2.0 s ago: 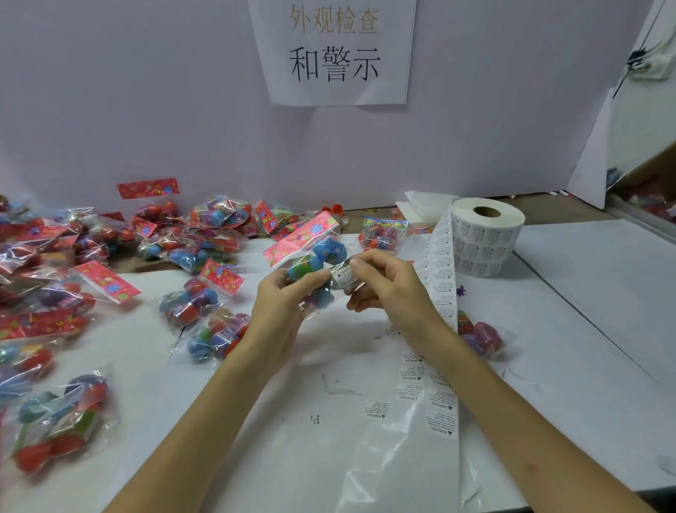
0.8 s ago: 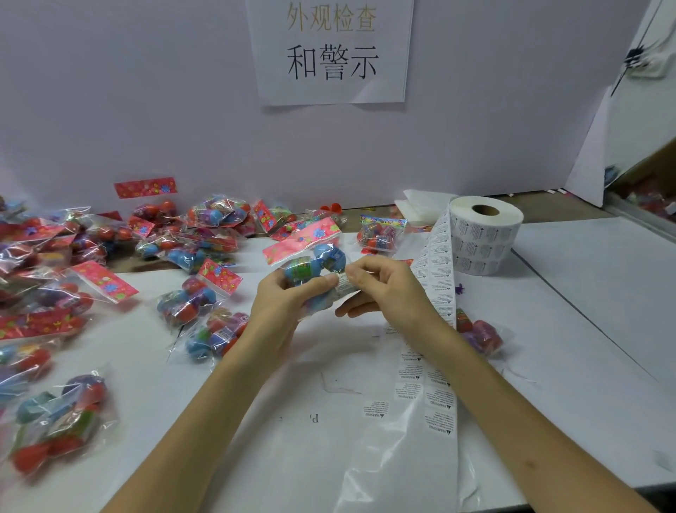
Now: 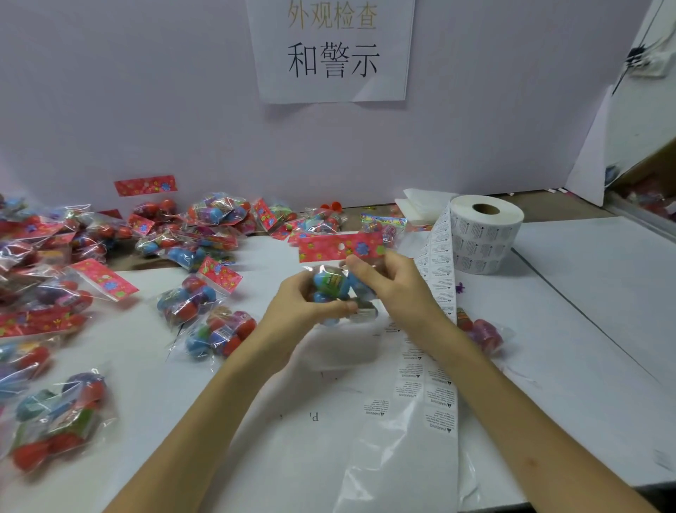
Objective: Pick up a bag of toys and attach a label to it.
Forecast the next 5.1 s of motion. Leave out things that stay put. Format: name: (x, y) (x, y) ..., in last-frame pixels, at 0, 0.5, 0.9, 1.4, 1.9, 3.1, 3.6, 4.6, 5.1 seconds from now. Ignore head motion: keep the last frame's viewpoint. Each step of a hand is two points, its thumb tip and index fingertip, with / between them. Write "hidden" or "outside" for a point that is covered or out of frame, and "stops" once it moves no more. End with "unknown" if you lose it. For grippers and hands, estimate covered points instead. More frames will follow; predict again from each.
bag of blue toy eggs with red header: (340, 277) (344, 287) (357, 275) (377, 276) hidden hidden hidden hidden hidden
bag of red toy eggs with blue-green header: (382, 225) (382, 225) (382, 225) (382, 225) (382, 225) (370, 239) (330, 236) (349, 276) (346, 290)
left hand: (356, 307)/(342, 282) (343, 275)/(350, 284) (338, 263)/(350, 276) (348, 278)/(352, 278) (342, 271)/(348, 266) (327, 280)/(344, 287) (313, 247)/(328, 253) (338, 270)/(340, 277) (337, 282)/(342, 277)
right hand: (346, 260)/(344, 266) (350, 260)/(348, 275) (374, 258)/(375, 251) (391, 257)/(389, 253) (616, 201)/(602, 199) (365, 234)/(375, 233) (349, 263)/(344, 251) (347, 289)/(350, 263) (351, 271)/(349, 265)

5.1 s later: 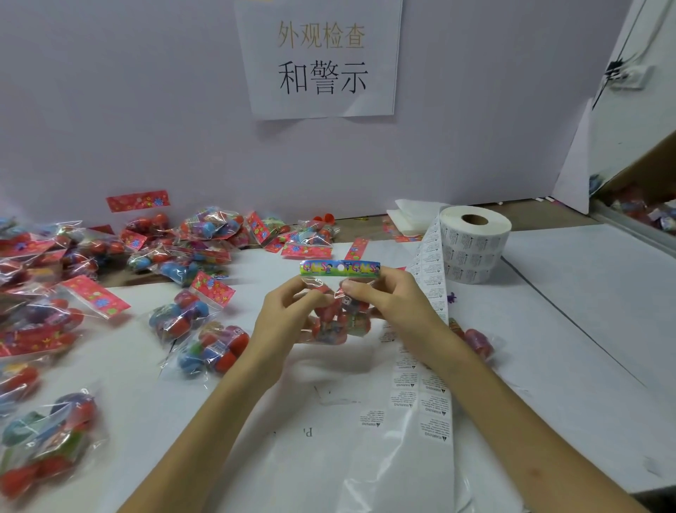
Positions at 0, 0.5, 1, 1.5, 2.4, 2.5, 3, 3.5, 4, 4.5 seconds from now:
bag of red toy eggs with blue-green header: (338, 304) (341, 313) (325, 301) (369, 266) (343, 291) (343, 293) (333, 308) (332, 305) (317, 289) (313, 290)
left hand: (329, 295)/(335, 290) (330, 290)/(335, 301) (307, 263)/(324, 278) (305, 267)/(309, 260) (338, 297)/(341, 284) (338, 301)/(341, 287) (324, 284)/(332, 291) (316, 272)/(332, 284) (295, 264)/(314, 268) (276, 268)/(287, 265)
right hand: (344, 284)/(341, 278) (343, 294)/(342, 290) (334, 293)/(335, 294) (364, 263)/(373, 254) (355, 273)/(357, 288) (355, 276)/(355, 287) (345, 291)/(341, 289) (359, 265)/(348, 280) (341, 291)/(336, 295) (390, 268)/(398, 246)

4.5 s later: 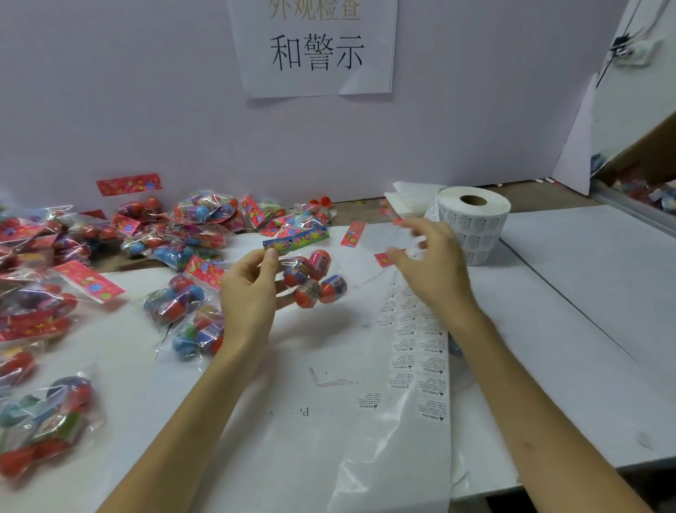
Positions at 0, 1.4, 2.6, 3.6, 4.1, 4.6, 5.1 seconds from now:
bag of red toy eggs with blue-green header: (307, 271) (263, 278) stops
strip of white warning labels: (416, 354) (378, 304) (359, 310) (352, 314) (353, 309) (377, 328) (377, 328)
small white warning label: hidden hidden hidden hidden (329, 288) (331, 257) (337, 271)
left hand: (270, 250)/(282, 247) (351, 299)/(339, 323) (324, 273)/(332, 279) (321, 285)/(319, 275) (323, 289)/(324, 281) (327, 262)/(338, 265) (325, 267)/(330, 277)
right hand: (386, 249)/(395, 227) (387, 237)/(388, 225) (333, 290)/(341, 281) (341, 296)/(328, 292) (353, 278)/(338, 291) (364, 263)/(338, 253) (358, 258)/(352, 260)

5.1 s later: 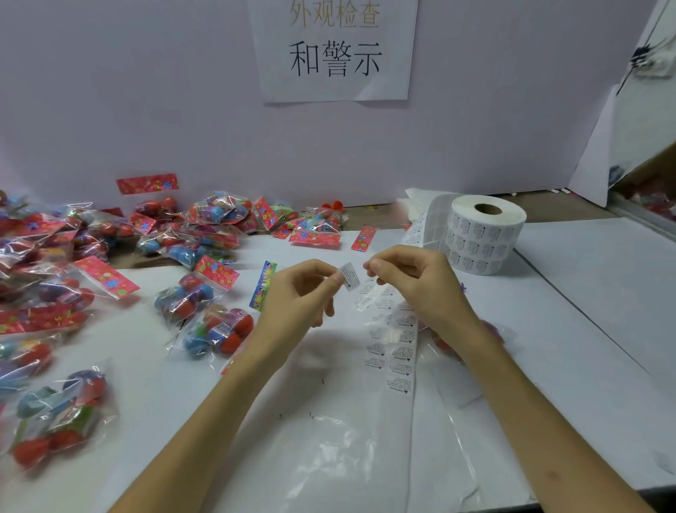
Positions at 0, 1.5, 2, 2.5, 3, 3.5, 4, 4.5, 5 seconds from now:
bag of red toy eggs with blue-green header: (268, 283) (329, 278) (333, 278) (326, 269) (311, 258) (301, 253) (297, 255) (294, 258) (311, 255)
small white warning label: (350, 276) (393, 231) (372, 240) (377, 224) (362, 240) (335, 256) (327, 255) (324, 256) (344, 268)
left hand: (337, 272)/(342, 282) (300, 264)/(291, 241) (308, 259)/(301, 240) (345, 276)/(345, 263) (319, 259)/(321, 253) (314, 254)/(316, 247) (307, 253)/(310, 246) (304, 254)/(305, 250) (323, 261)/(319, 255)
right hand: (371, 263)/(365, 266) (362, 268)/(385, 236) (356, 273)/(368, 247) (363, 261)/(375, 229) (382, 249)/(364, 249) (362, 260)/(335, 263) (360, 267)/(330, 262) (350, 282)/(331, 256) (346, 273)/(360, 244)

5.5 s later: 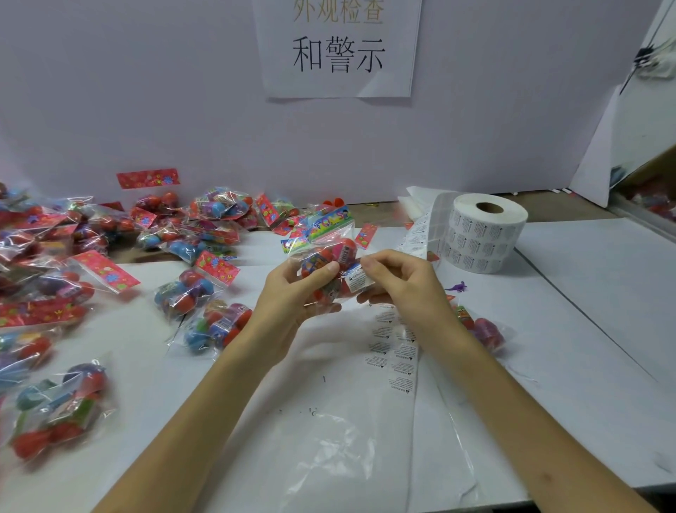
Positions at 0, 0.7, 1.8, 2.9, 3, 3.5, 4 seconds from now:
left hand: (337, 263)/(333, 255) (353, 286)/(335, 256) (356, 282)/(340, 255) (341, 270)/(339, 257) (340, 269)/(338, 257) (360, 294)/(337, 255) (362, 284)/(342, 255)
right hand: (363, 258)/(355, 267) (352, 267)/(349, 260) (355, 268)/(355, 271) (348, 272)/(349, 270) (353, 268)/(349, 268) (349, 270)/(357, 274) (361, 265)/(358, 272)

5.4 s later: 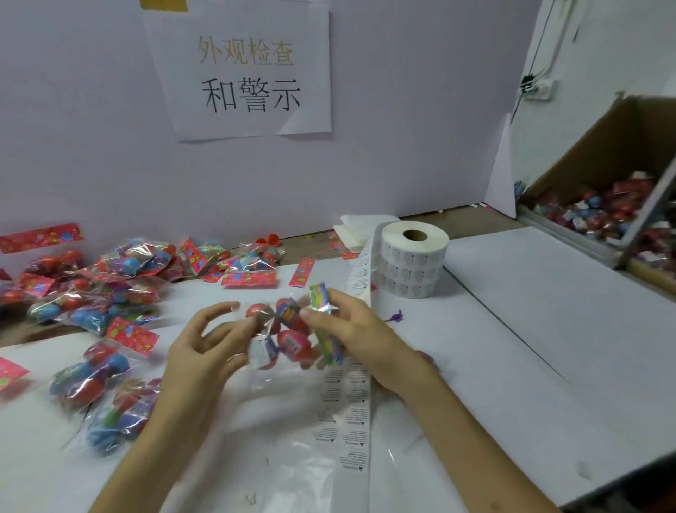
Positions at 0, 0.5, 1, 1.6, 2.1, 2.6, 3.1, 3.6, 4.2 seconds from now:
bag of mixed toy eggs with red header: (251, 267) (251, 267) (251, 267) (247, 268) (260, 297) (264, 338) (262, 350) (279, 326) (258, 337)

